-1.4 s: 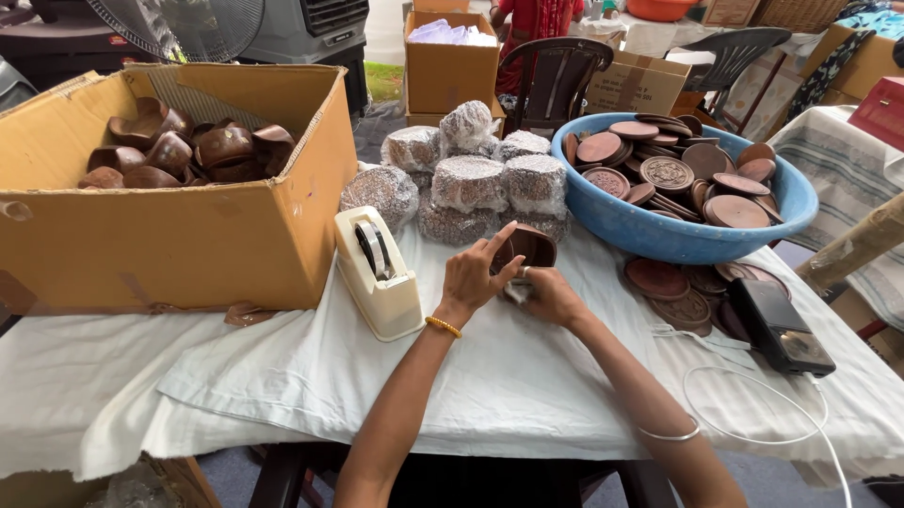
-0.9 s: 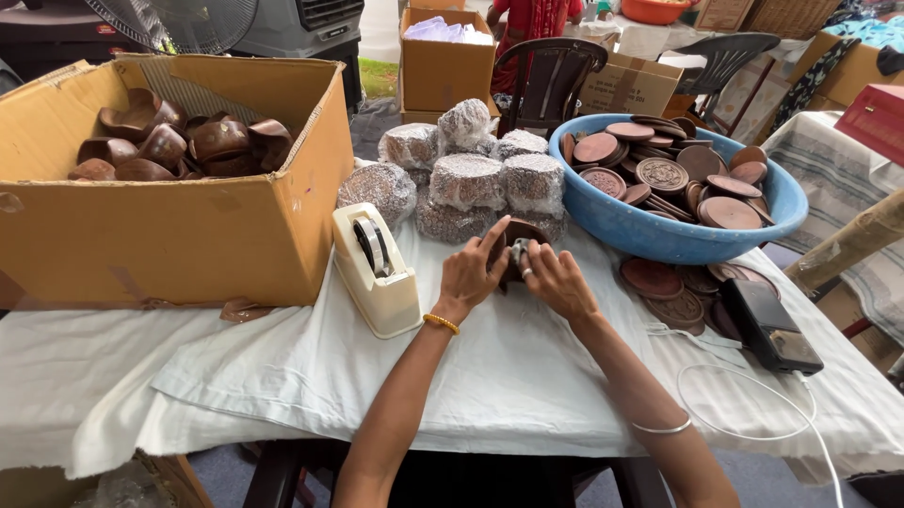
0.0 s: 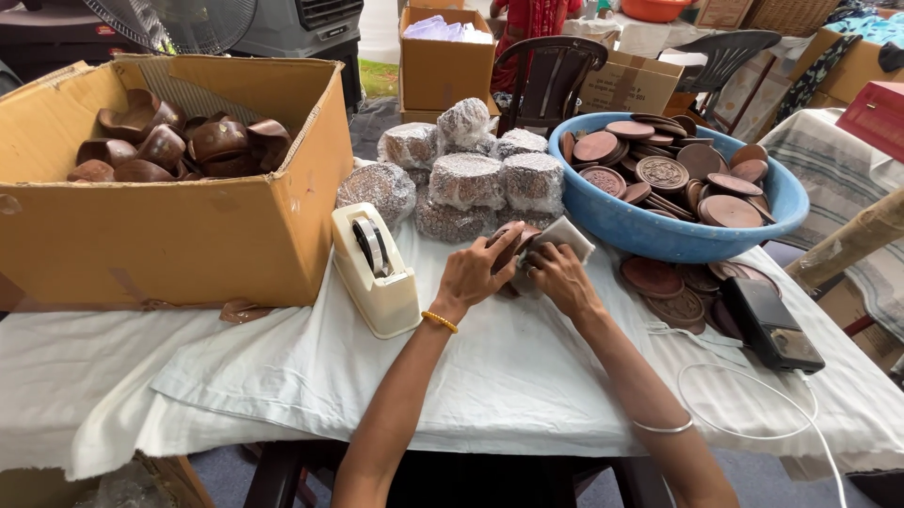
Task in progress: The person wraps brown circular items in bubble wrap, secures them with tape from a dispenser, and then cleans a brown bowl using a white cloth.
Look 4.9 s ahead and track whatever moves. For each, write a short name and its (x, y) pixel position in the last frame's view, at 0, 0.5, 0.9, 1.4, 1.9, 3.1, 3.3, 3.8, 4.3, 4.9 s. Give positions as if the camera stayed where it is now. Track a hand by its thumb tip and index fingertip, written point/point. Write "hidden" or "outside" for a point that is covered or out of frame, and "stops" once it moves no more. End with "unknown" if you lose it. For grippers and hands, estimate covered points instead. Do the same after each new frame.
small white cloth: (559, 240) (515, 287) (553, 261) (556, 240) (520, 283) (521, 279) (509, 283) (528, 254) stops
left hand: (514, 259)/(519, 221) (517, 262)/(524, 221) (521, 265)/(525, 224) (509, 259)/(523, 222) (510, 257)/(520, 218) (523, 259)/(522, 219) (515, 254)/(516, 218) (509, 254)/(510, 216) (505, 249)/(506, 214) (502, 246)/(502, 213)
right hand: (535, 275)/(527, 272) (524, 296)/(513, 279) (523, 282)/(522, 274) (536, 278)/(527, 270) (516, 291)/(519, 283) (526, 286)/(531, 267) (516, 290)/(510, 274) (526, 282)/(526, 261) (529, 270)/(526, 245) (523, 278)/(515, 262)

